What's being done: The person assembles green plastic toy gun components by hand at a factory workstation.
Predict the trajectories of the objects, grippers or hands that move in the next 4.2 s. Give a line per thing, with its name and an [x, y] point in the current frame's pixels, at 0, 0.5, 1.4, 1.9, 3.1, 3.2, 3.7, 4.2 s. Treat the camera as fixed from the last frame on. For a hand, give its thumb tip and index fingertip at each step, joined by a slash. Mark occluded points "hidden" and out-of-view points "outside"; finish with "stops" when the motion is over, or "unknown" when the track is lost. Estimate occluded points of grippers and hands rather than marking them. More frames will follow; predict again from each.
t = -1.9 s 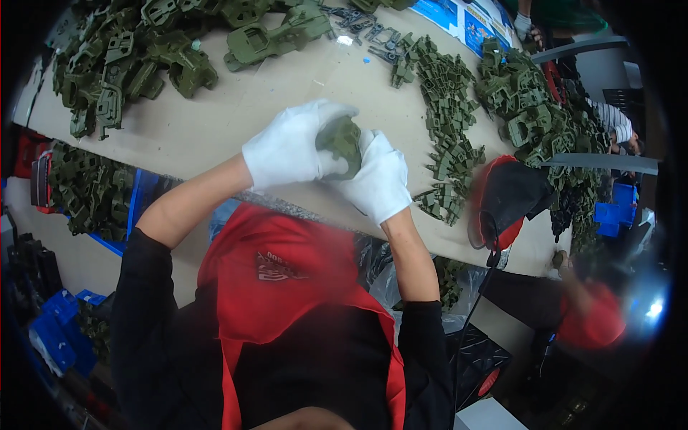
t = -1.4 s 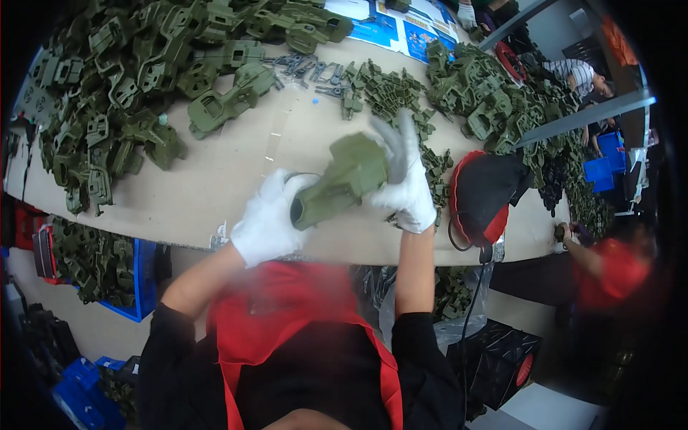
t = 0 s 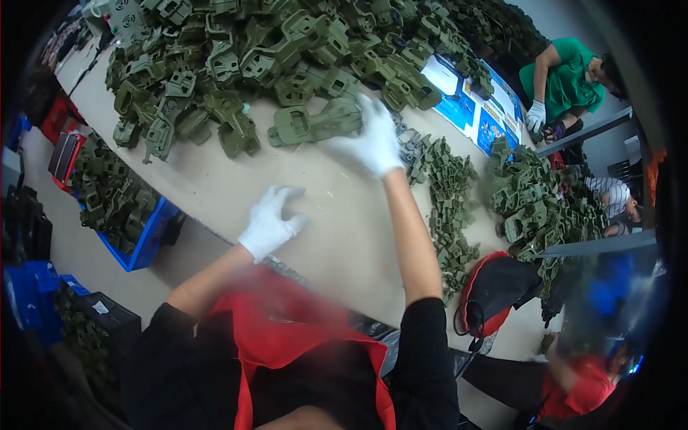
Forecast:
green toy gun main shell half: [315, 126] [327, 200] [277, 189] [309, 217] [332, 225] [331, 225] [340, 226] [351, 223]
green toy gun cover shell half: [315, 118] [327, 193] [415, 197] [363, 174] stops
small green plastic insert: hidden hidden hidden [416, 169] [361, 216] [359, 215] hidden hidden
left hand: [300, 217]/[297, 190] [295, 189]/[288, 152] [281, 224]/[286, 185] [300, 255]/[326, 206] [344, 240]/[341, 205] [345, 240]/[344, 208] [343, 240]/[347, 211] [364, 215]/[371, 191]
right hand: [345, 132]/[364, 94] [352, 193]/[343, 186] [405, 208]/[409, 193] [412, 172]/[422, 165] [361, 219]/[370, 221] [360, 220]/[369, 222] [368, 216]/[377, 219] [407, 192]/[410, 186]

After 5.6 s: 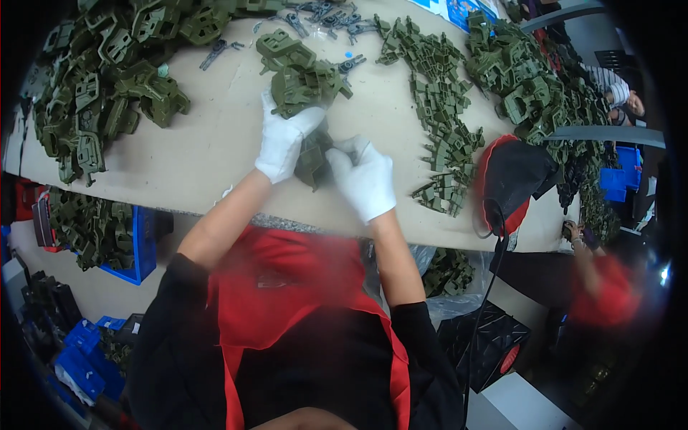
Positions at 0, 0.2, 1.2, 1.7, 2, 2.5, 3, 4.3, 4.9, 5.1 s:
green toy gun main shell half: [310, 124] [307, 128] [281, 108] [282, 114] [280, 109] [285, 115] [297, 113] [330, 166] [338, 189] [336, 200]
green toy gun cover shell half: [288, 56] [288, 56] [287, 102] [282, 107] [279, 107] [293, 113] [307, 113] [326, 177] [344, 214] [347, 237]
left hand: [315, 112]/[291, 86] [300, 87]/[316, 89] [251, 109]/[270, 58] [229, 118]/[283, 56] [279, 109]/[292, 67] [288, 95]/[298, 74] [290, 146]/[295, 115] [343, 195]/[326, 133] [341, 218]/[340, 145] [335, 219]/[351, 156]
right hand: [337, 146]/[342, 142] [381, 66]/[390, 55] [316, 97]/[326, 82] [323, 100]/[319, 80] [314, 97]/[309, 76] [304, 97]/[306, 77] [336, 143]/[345, 108] [346, 183]/[359, 119] [362, 199]/[373, 135] [365, 214]/[373, 147]

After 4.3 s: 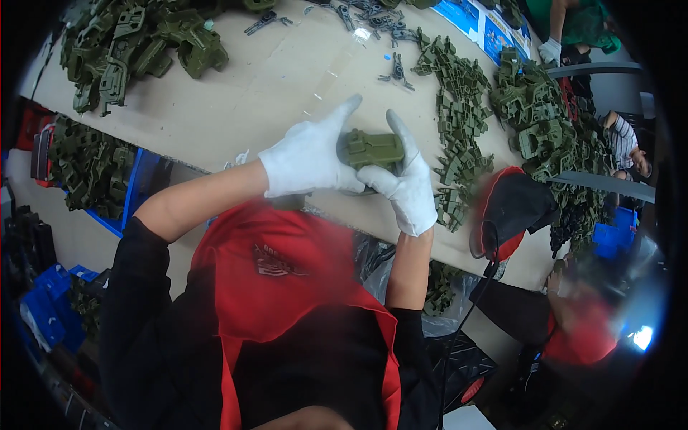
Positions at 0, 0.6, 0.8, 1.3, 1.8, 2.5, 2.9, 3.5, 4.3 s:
green toy gun main shell half: [353, 154] [357, 176] [354, 184] [349, 163] [319, 163] [314, 167] [315, 167] [279, 265] [286, 257]
green toy gun cover shell half: [365, 148] [369, 171] [369, 181] [359, 160] [325, 160] [319, 164] [320, 165] [278, 259] [290, 251]
left hand: [359, 183]/[355, 123] [352, 204]/[368, 135] [347, 204]/[379, 145] [350, 190]/[360, 127] [351, 175]/[360, 144] [345, 176]/[353, 153] [343, 176]/[351, 161] [303, 246]/[306, 251] [300, 259]/[318, 228]
right hand: [364, 172]/[388, 118] [377, 190]/[400, 134] [378, 204]/[401, 142] [350, 192]/[372, 132] [358, 170]/[369, 133] [351, 180]/[362, 142] [357, 177]/[365, 145] [315, 288]/[313, 237] [327, 257]/[338, 218]

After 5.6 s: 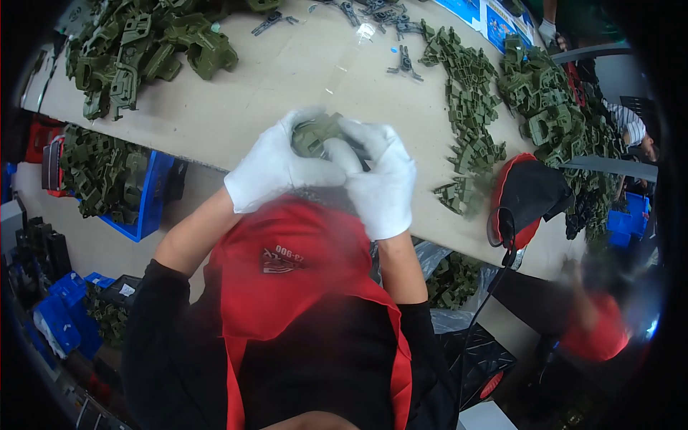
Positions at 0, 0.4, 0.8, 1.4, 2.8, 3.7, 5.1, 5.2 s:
green toy gun main shell half: [319, 145] [336, 152] [327, 150] [327, 166] hidden hidden hidden hidden
green toy gun cover shell half: [315, 140] [332, 145] [325, 144] [327, 161] hidden hidden hidden hidden
green toy gun main shell half: hidden hidden hidden hidden hidden [353, 61] [286, 91] [289, 102]
green toy gun cover shell half: hidden hidden hidden hidden hidden outside [380, 62] [360, 62]
left hand: [341, 176]/[325, 118] [329, 167]/[334, 116] [330, 168]/[333, 120] [315, 183]/[334, 117] [236, 71]/[212, 58] [301, 97]/[291, 55] [290, 117]/[295, 75] [271, 98]/[305, 82]
right hand: [337, 147]/[346, 125] [354, 151]/[361, 132] [339, 168]/[348, 119] [326, 198]/[349, 132] [528, 58]/[520, 47] [358, 61]/[347, 39] [361, 110]/[376, 74] [393, 76]/[406, 49]

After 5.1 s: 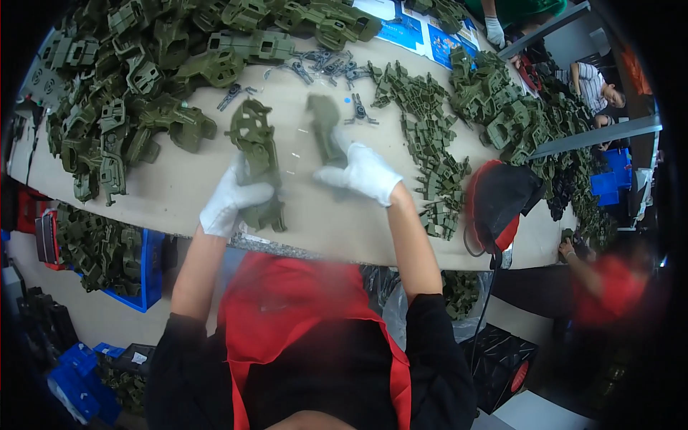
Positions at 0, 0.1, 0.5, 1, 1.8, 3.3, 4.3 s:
green toy gun main shell half: [258, 163] [263, 174] [283, 187] [291, 179] [299, 184] [281, 184] [262, 191]
green toy gun cover shell half: [328, 140] [312, 144] [312, 144] [312, 144] [312, 144] [312, 144] [291, 156]
small green plastic insert: hidden hidden [388, 117] [332, 167] hidden hidden hidden
left hand: [266, 188]/[263, 146] [248, 177]/[273, 151] [290, 174]/[288, 149] [310, 194]/[289, 162] [311, 201]/[293, 162] [296, 188]/[261, 151] [243, 167]/[267, 157]
right hand: [327, 165]/[334, 127] [350, 127]/[357, 97] [382, 121]/[391, 113] [316, 168]/[329, 159] [321, 173]/[332, 166] [305, 217]/[312, 212] [292, 139]/[300, 112]

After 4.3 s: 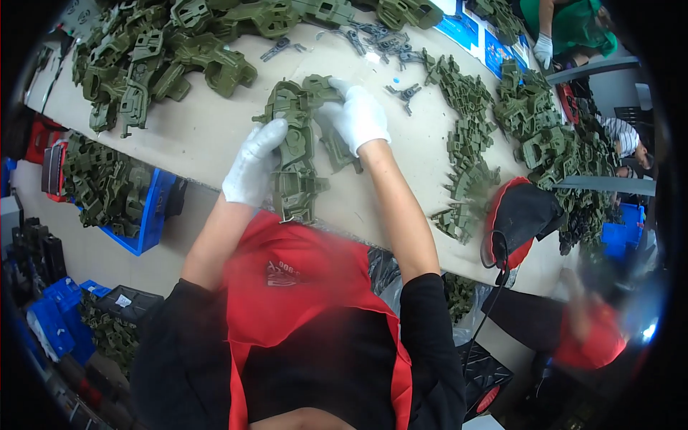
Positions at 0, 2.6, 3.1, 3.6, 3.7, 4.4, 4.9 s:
green toy gun main shell half: [292, 150] [351, 196] [360, 186] [371, 196] [375, 202] [372, 206] [372, 201]
green toy gun cover shell half: [331, 120] [362, 188] [373, 179] [383, 191] [388, 197] [388, 204] [385, 197]
left hand: [279, 120]/[304, 116] [356, 233]/[348, 188] [367, 214]/[358, 161] [378, 222]/[376, 163] [373, 228]/[380, 161] [373, 234]/[386, 170] [371, 228]/[380, 170]
right hand: [332, 106]/[346, 81] [353, 210]/[373, 160] [372, 193]/[388, 148] [389, 196]/[398, 156] [398, 203]/[402, 159] [388, 230]/[405, 169] [381, 218]/[397, 166]

